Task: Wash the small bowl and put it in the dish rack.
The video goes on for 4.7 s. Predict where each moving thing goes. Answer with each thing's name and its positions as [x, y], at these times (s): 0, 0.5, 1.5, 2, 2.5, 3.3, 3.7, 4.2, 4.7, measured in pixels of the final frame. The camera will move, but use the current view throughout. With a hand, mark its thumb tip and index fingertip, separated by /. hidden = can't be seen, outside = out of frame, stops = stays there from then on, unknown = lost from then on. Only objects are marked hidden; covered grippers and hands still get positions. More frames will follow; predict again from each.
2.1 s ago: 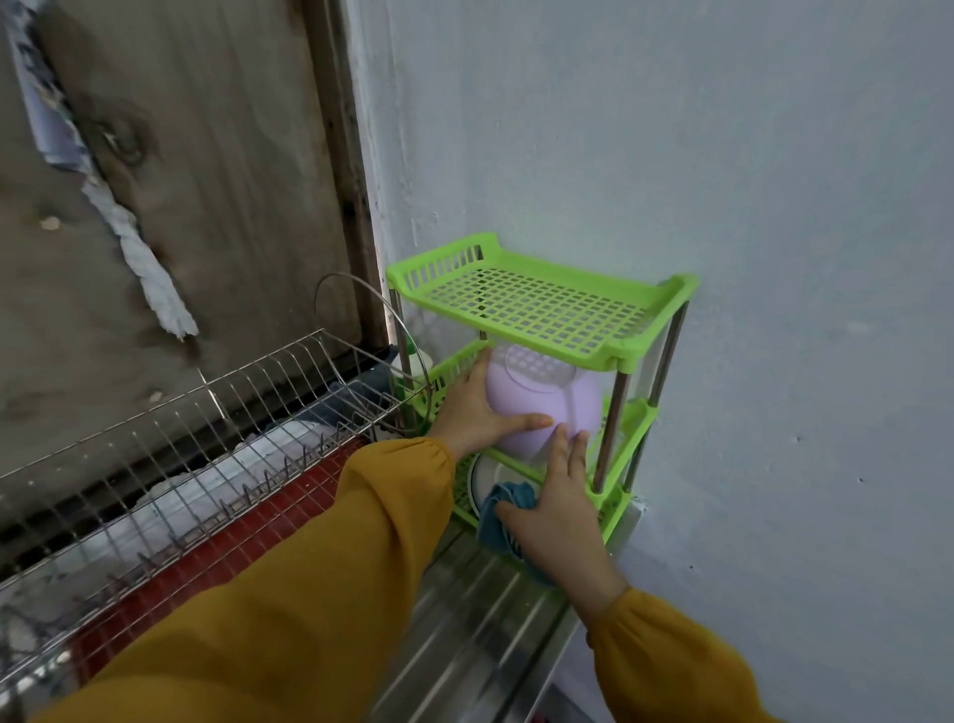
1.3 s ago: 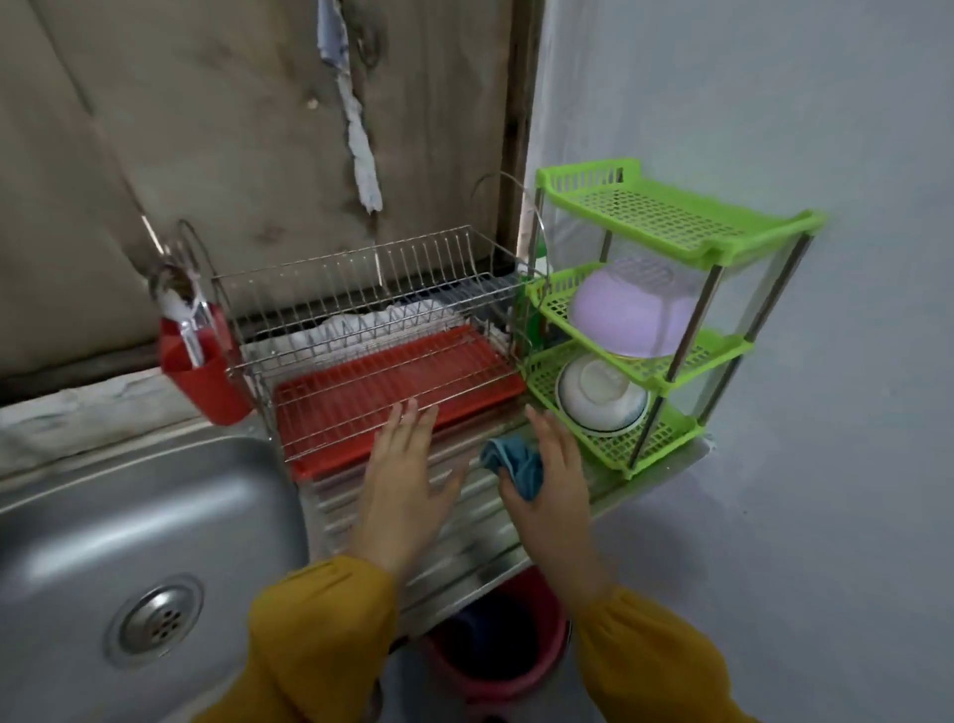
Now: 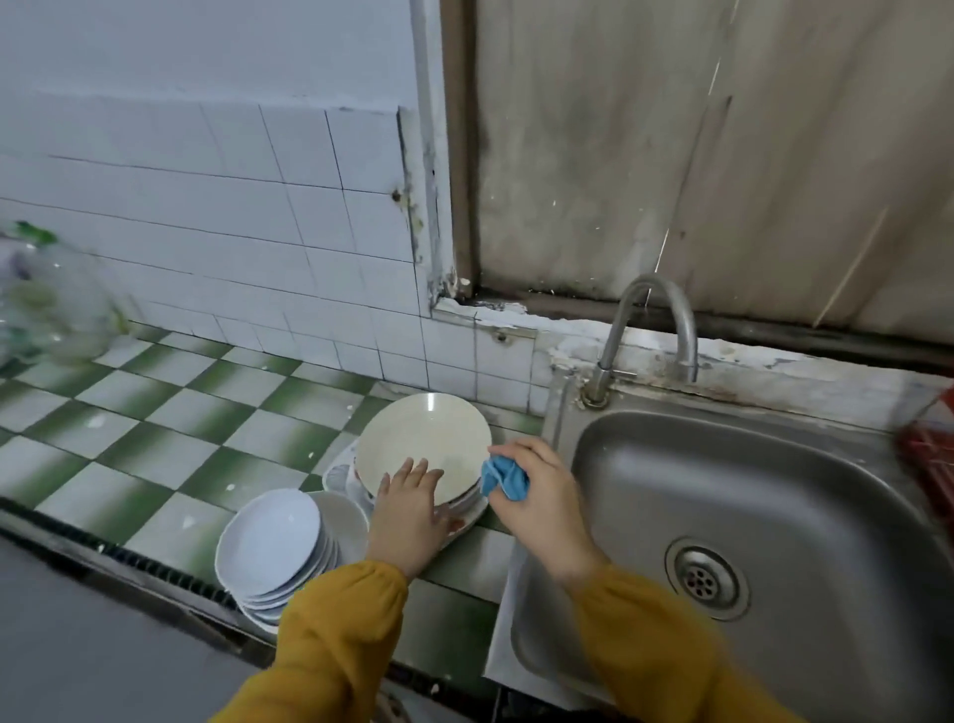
blue cloth: [504, 477] [394, 471] [347, 517] [353, 532] [347, 576] [343, 550] [347, 478] [312, 452] [295, 432]
small white bowl with blue rim: [268, 541] [268, 541] [297, 515] [302, 529] [293, 529] [297, 508] [295, 505] [313, 483] [282, 437]
left hand: [447, 492]/[442, 453] [360, 560]/[354, 494] [296, 555]/[301, 551] [294, 563]/[295, 545] [264, 562]/[281, 518] [281, 517]/[292, 482] [282, 494]/[283, 492] [280, 462]/[278, 440] [274, 426]/[256, 391]
right hand: [491, 490]/[487, 449] [380, 483]/[372, 447] [347, 518]/[330, 513] [339, 539]/[324, 522] [317, 560]/[307, 539] [319, 516]/[302, 491] [338, 440]/[333, 414] [299, 462]/[283, 425] [268, 424]/[263, 395]

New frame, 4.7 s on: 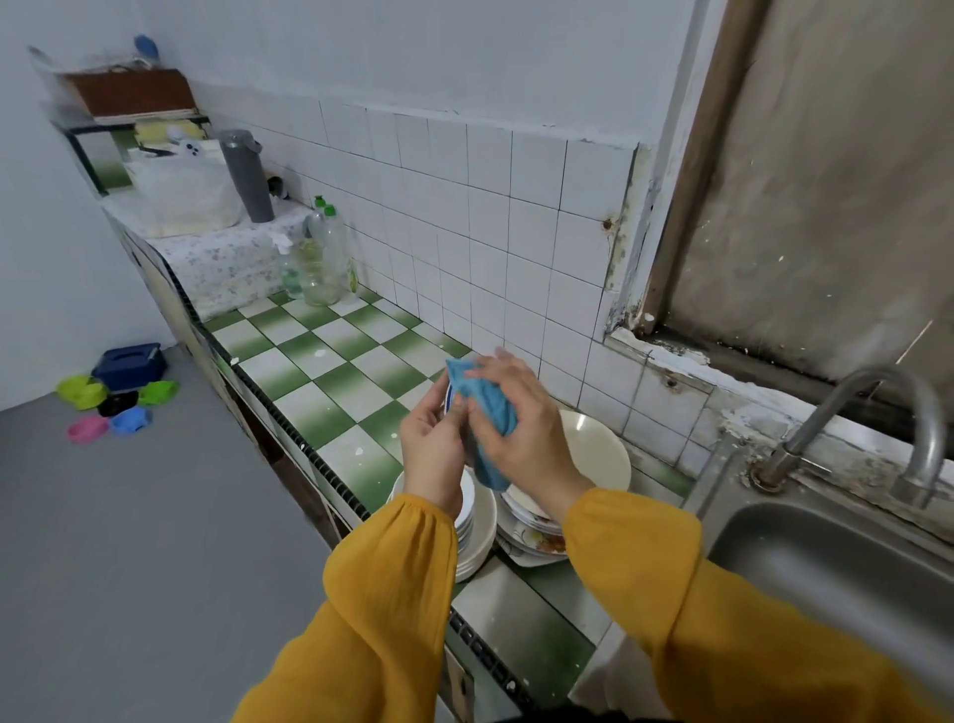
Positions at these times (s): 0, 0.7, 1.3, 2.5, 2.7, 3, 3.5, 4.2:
blue cloth: [481, 414] [561, 393] [612, 425] [683, 407] [693, 417] [768, 457] [751, 414] [635, 376]
small white bowl with blue rim: [462, 413] [527, 386] [549, 380] [636, 408] [642, 412] [682, 417] [640, 416] [626, 412]
left hand: [465, 403]/[459, 370] [498, 379]/[504, 362] [513, 363]/[513, 345] [635, 372]/[645, 327] [634, 382]/[641, 345] [633, 379]/[658, 337] [693, 474]/[603, 351] [691, 494]/[630, 317]
right hand: [465, 401]/[466, 376] [564, 381]/[568, 354] [601, 392]/[594, 376] [694, 384]/[685, 339] [726, 364]/[692, 336] [779, 373]/[784, 426] [774, 320]/[737, 360] [605, 388]/[609, 335]

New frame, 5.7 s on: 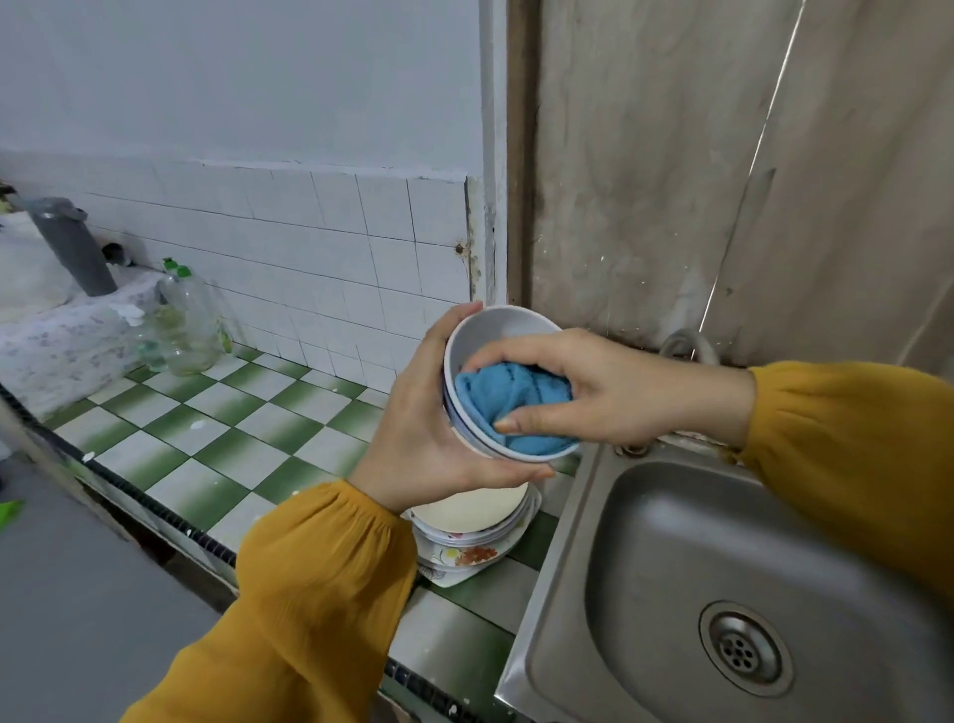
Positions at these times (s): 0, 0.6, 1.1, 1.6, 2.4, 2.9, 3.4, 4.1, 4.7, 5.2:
blue cloth: [514, 401] [536, 404] [507, 364] [513, 412] [483, 378] [487, 416] [512, 439] [528, 445] [549, 438] [574, 403]
small white bowl with blue rim: [510, 385] [528, 395] [507, 394] [493, 391] [488, 411] [487, 419] [490, 416] [495, 412] [529, 419] [570, 425]
left hand: [539, 462]/[484, 310] [568, 469]/[508, 319] [572, 462]/[495, 316] [539, 464]/[470, 317] [521, 474]/[462, 340] [536, 492]/[467, 339] [535, 494]/[478, 336] [522, 490]/[485, 330] [560, 497]/[548, 343] [606, 498]/[574, 346]
right hand: [494, 422]/[456, 382] [515, 430]/[484, 386] [476, 365]/[486, 321] [525, 416]/[470, 399] [515, 398]/[466, 402] [454, 434]/[437, 395] [507, 471]/[465, 451] [545, 439]/[489, 447] [536, 451]/[507, 409] [548, 384]/[557, 359]

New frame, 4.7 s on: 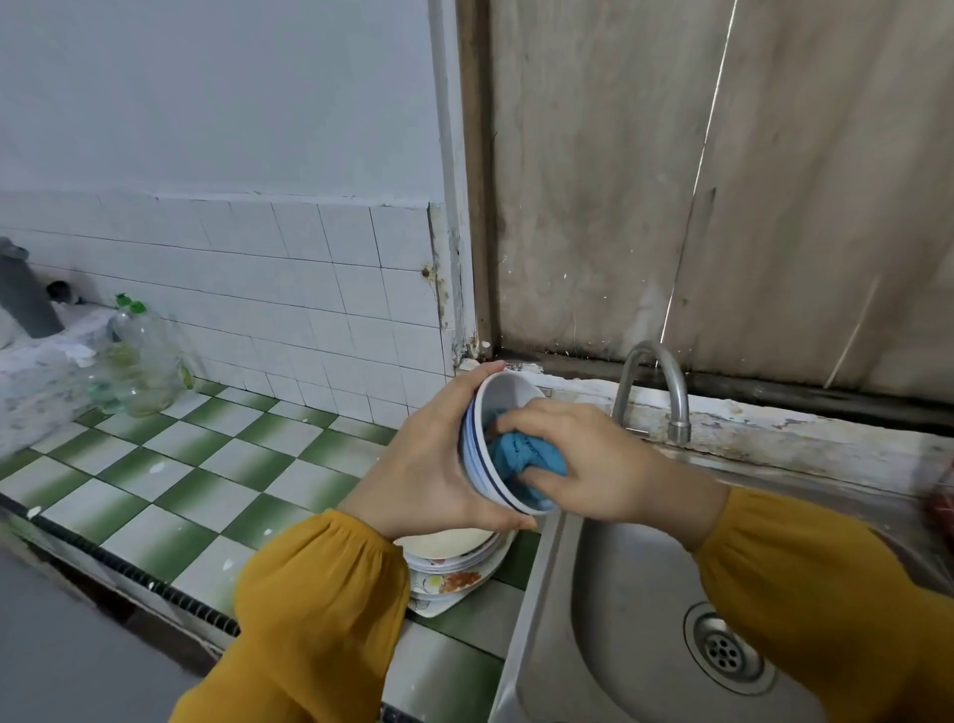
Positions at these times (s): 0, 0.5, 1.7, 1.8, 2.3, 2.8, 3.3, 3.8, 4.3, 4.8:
blue cloth: [526, 459] [549, 423] [507, 449] [530, 464] [585, 393] [513, 410] [507, 404] [520, 471] [545, 387] [550, 445]
small white bowl with blue rim: [505, 443] [546, 445] [502, 441] [500, 445] [524, 461] [489, 466] [483, 458] [485, 420] [482, 435] [467, 424]
left hand: [540, 519]/[520, 367] [586, 517]/[545, 368] [534, 519]/[495, 372] [523, 526]/[495, 377] [513, 459]/[497, 388] [469, 407]/[470, 392] [434, 383]/[472, 390] [437, 375]/[444, 365] [442, 377]/[454, 365] [411, 369]/[417, 362]
right hand: [515, 473]/[483, 433] [522, 406]/[529, 381] [486, 469]/[459, 429] [514, 519]/[477, 463] [573, 445]/[542, 391] [476, 405]/[486, 375] [485, 368]/[495, 392] [494, 473]/[508, 433] [516, 358]/[517, 360] [538, 400]/[566, 346]

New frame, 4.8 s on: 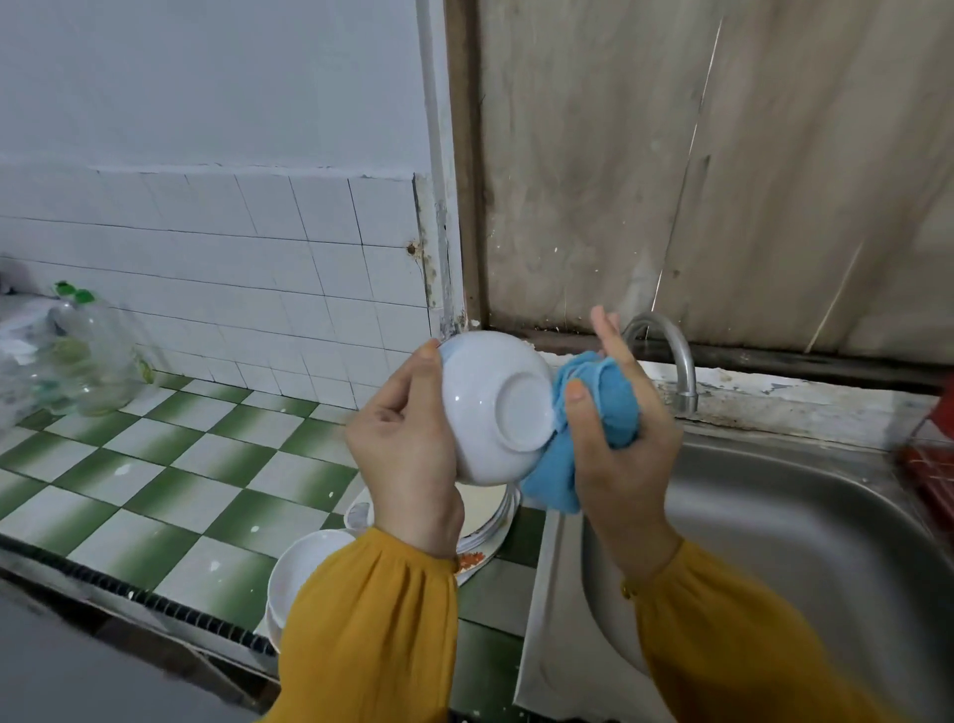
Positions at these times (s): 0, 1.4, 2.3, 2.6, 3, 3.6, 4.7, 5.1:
blue cloth: [584, 425] outside outside outside outside outside outside outside
small white bowl with blue rim: [493, 407] outside outside outside outside outside outside outside
left hand: [430, 351]/[437, 343] [931, 510]/[920, 488] outside outside outside outside outside outside
right hand: [572, 379]/[595, 321] outside outside outside outside outside outside outside

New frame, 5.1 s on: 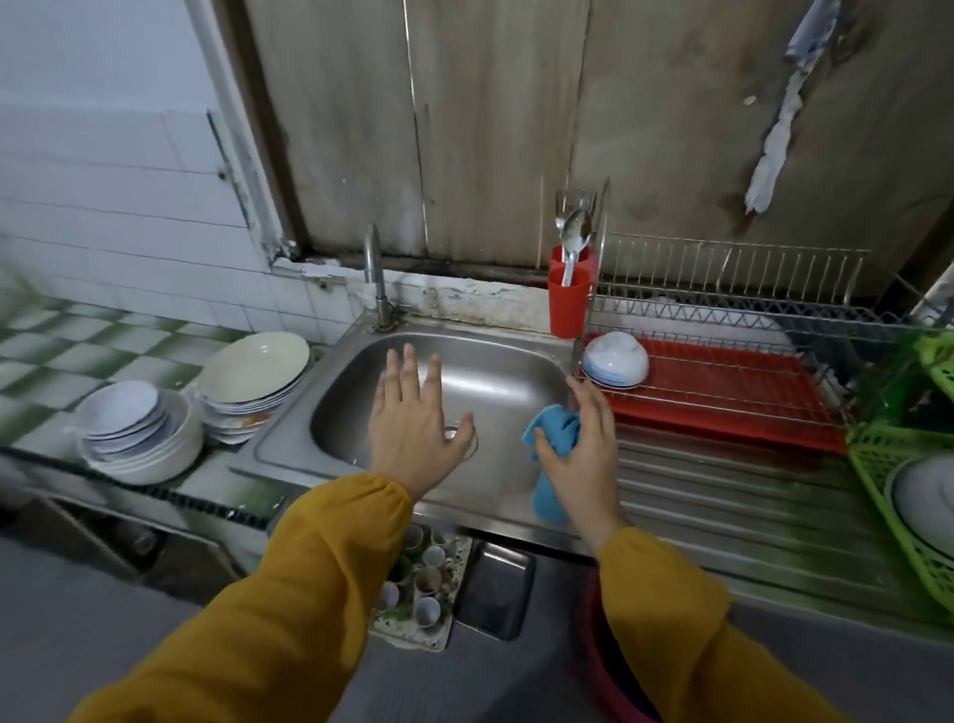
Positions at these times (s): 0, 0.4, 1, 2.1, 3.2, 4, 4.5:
blue cloth: [552, 455] [379, 415] [228, 386] [201, 436] [172, 377] [92, 303] [43, 285]
small white bowl with blue rim: [116, 407] [116, 407] [116, 407] [121, 416] [121, 407] [91, 322] [68, 278]
left hand: [471, 407]/[430, 353] [318, 392]/[282, 350] [148, 418]/[139, 381] [105, 429]/[127, 419] [75, 394]/[78, 395] [76, 313]/[69, 288] [32, 278]/[15, 252]
right hand: [535, 431]/[565, 376] [367, 402]/[374, 342] [216, 375]/[214, 332] [168, 408]/[135, 409] [164, 350]/[162, 364] [66, 267]/[78, 265] [42, 298]/[22, 265]

